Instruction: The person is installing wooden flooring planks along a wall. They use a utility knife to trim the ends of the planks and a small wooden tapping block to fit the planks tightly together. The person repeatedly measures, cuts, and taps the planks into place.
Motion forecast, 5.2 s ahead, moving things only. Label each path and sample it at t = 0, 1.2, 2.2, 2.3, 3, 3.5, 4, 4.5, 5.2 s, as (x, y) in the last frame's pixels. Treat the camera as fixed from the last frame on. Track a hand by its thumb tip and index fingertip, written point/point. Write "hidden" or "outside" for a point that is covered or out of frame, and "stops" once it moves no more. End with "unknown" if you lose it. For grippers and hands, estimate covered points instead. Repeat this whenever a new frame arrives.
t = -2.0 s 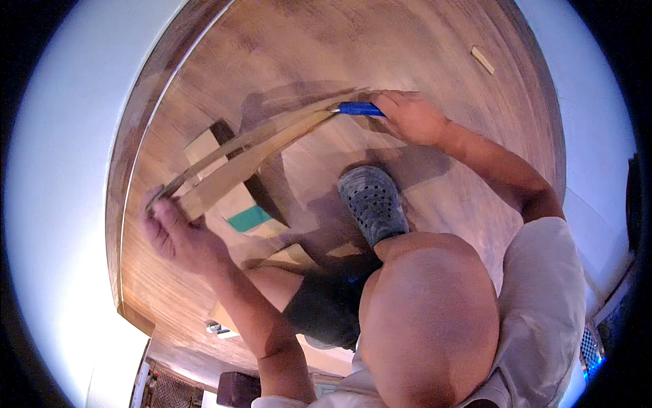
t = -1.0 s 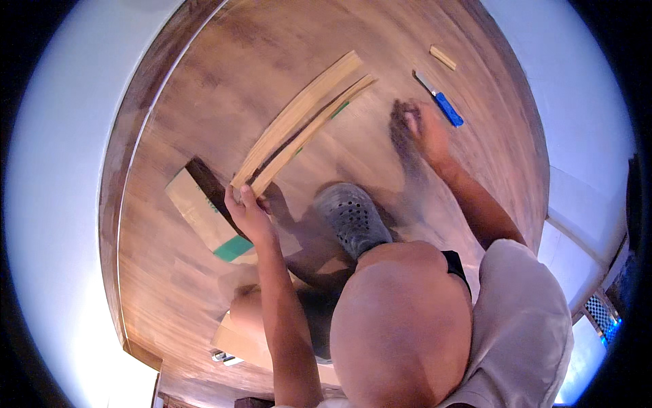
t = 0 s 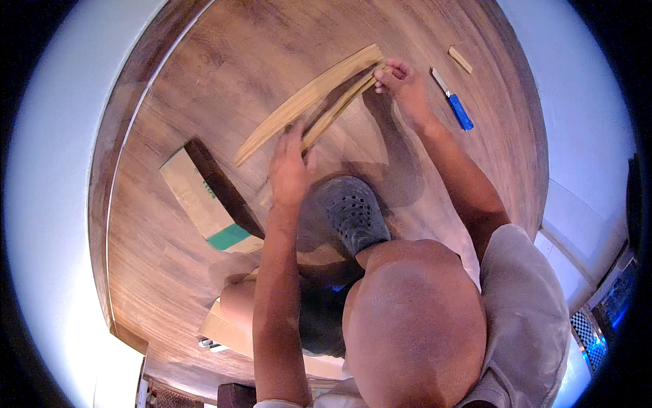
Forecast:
narrow cardboard strip with green print: (338, 107) (314, 144) (310, 117) (311, 117) (312, 119) (307, 110) (296, 111) (318, 74) outside
left hand: (315, 144)/(305, 134) (317, 128)/(323, 130) (316, 141)/(298, 115) (316, 142)/(298, 115) (314, 130)/(306, 123) (306, 119)/(309, 124) (299, 112)/(290, 110) (311, 88)/(306, 83) outside
right hand: (379, 69)/(379, 69) (313, 90)/(315, 93) (321, 100)/(321, 109) (319, 99)/(317, 110) (313, 90)/(319, 97) (303, 99)/(307, 109) (323, 62)/(318, 68) (342, 40)/(335, 47) outside

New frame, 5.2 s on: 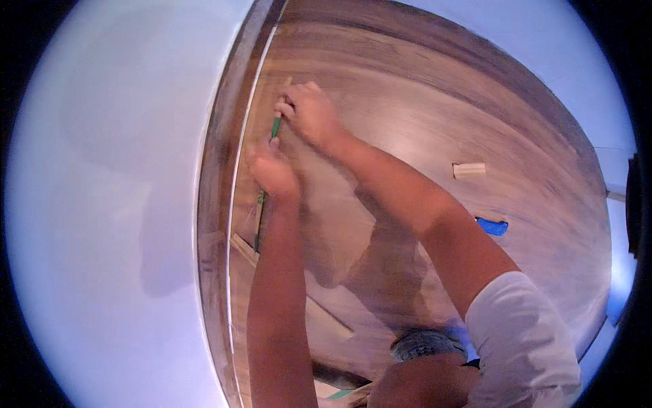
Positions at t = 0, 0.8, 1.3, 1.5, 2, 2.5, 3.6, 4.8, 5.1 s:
narrow cardboard strip with green print: (269, 153) (252, 99) (249, 101) (253, 108) stops
left hand: (275, 142)/(268, 137) (270, 87)/(265, 77) (270, 114)/(263, 93) (279, 138)/(265, 116) (275, 145)/(253, 125) (277, 148)/(255, 134) (283, 155)/(255, 142) (289, 157)/(254, 149) (289, 165)/(253, 161)
right hand: (281, 104)/(284, 89) (272, 58)/(270, 46) (272, 60)/(276, 29) (276, 59)/(280, 29) (264, 88)/(265, 78) (266, 91)/(264, 79) (267, 100)/(259, 86) (266, 134)/(253, 120) (267, 154)/(252, 142)

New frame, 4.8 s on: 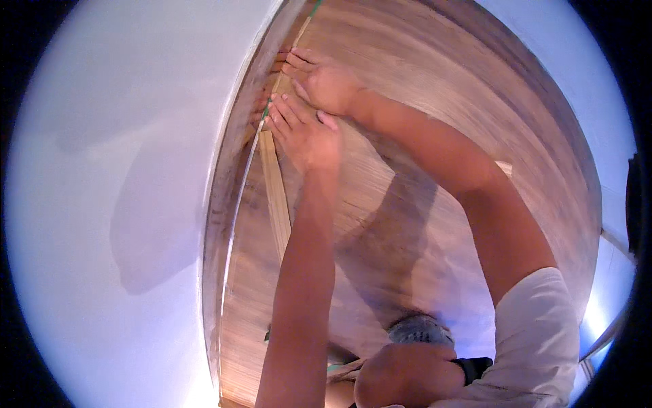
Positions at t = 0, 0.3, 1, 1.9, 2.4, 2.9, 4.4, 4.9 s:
narrow cardboard strip with green print: (290, 55) (285, 61) (297, 48) (311, 25) (311, 13) (307, 17) (279, 212) (279, 212)
wide cardboard strip with green print: (277, 199) (277, 199) (277, 199) (277, 199) (277, 199) (277, 199) (323, 238) (373, 330)
left hand: (319, 111)/(284, 95) (319, 119)/(280, 108) (314, 122)/(280, 108) (317, 124)/(277, 111) (314, 126)/(274, 114) (320, 116)/(280, 102) (326, 285)/(311, 282) (346, 346)/(342, 341)
right hand: (298, 82)/(288, 66) (298, 103)/(283, 88) (313, 70)/(307, 56) (327, 20)/(324, 2) (337, 2)/outside (337, 2)/outside (344, 234)/(334, 221) (361, 330)/(377, 330)

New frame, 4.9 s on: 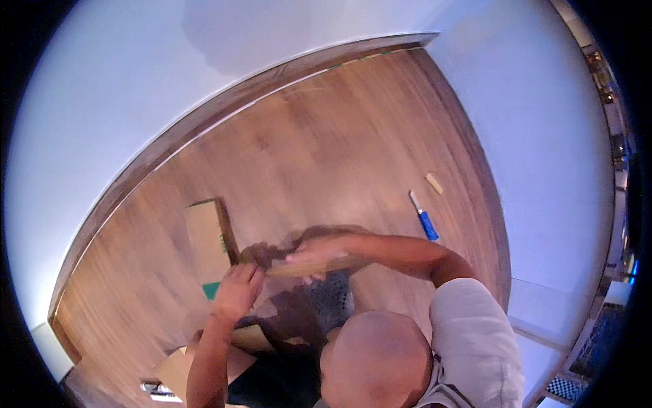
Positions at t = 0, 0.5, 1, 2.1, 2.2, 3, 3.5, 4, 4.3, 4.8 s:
wide cardboard strip with green print: (304, 267) (302, 286) (310, 268) (307, 237) (306, 237) (307, 270) (308, 249) (305, 251) (307, 252) (316, 226)
left hand: (258, 285)/(259, 273) (281, 289)/(278, 286) (268, 285)/(267, 278) (282, 250)/(286, 262) (282, 251)/(285, 264) (280, 289)/(278, 281) (275, 272)/(278, 269) (274, 265)/(267, 273) (263, 265)/(260, 274) (270, 250)/(266, 243)
right hand: (290, 263)/(302, 277) (298, 288)/(306, 290) (307, 276)/(309, 268) (318, 241)/(311, 234) (319, 241)/(309, 232) (316, 276)/(307, 267) (322, 254)/(318, 253) (322, 238)/(331, 238) (350, 238)/(352, 233) (359, 219)/(359, 214)

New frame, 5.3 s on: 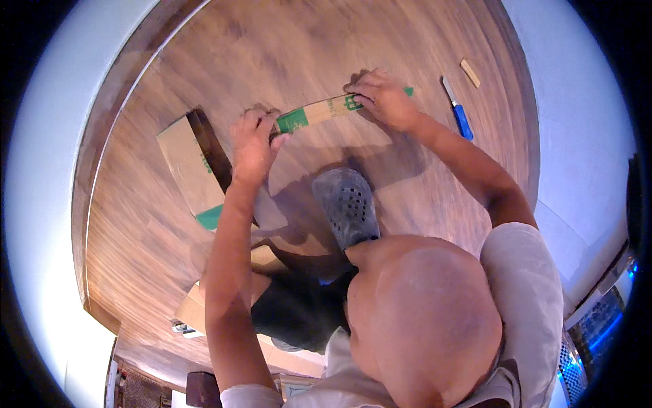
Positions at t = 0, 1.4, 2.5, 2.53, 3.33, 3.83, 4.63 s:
wide cardboard strip with green print: (322, 110) (323, 122) (306, 129) (306, 129) (312, 127) (308, 134) (325, 125)
left hand: (280, 136)/(278, 114) (252, 148)/(260, 134) (260, 170)/(264, 147) (261, 168)/(265, 146) (270, 153)/(275, 140) (273, 171)/(280, 152) (303, 143)/(308, 129)
right hand: (358, 103)/(350, 91) (380, 113)/(367, 102) (314, 124)/(316, 120) (314, 123)/(315, 119) (315, 128)/(315, 124) (326, 144)/(316, 137) (376, 121)/(366, 112)

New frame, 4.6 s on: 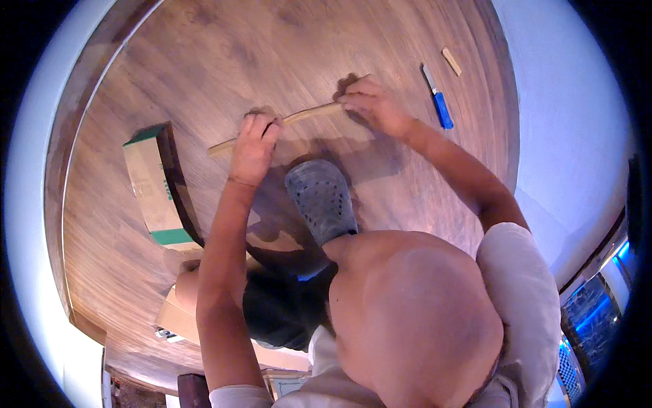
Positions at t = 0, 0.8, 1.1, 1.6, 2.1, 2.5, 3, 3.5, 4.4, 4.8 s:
wide cardboard strip with green print: (295, 116) (298, 114) (301, 109) (302, 108) (301, 110) (298, 110) (295, 114) (294, 116) (241, 66) outside
left hand: (273, 136)/(278, 121) (317, 103)/(318, 98) (316, 105)/(319, 101) (315, 105)/(324, 98) (317, 117)/(328, 104) (320, 119)/(325, 112) (315, 125)/(326, 111) (313, 115)/(326, 101) (256, 72)/(261, 59) outside
right hand: (350, 110)/(339, 102) (367, 97)/(364, 90) (367, 94)/(367, 93) (375, 97)/(371, 88) (383, 105)/(369, 88) (369, 93)/(364, 84) (371, 111)/(365, 101) (366, 101)/(365, 95) (328, 39)/(318, 29) outside

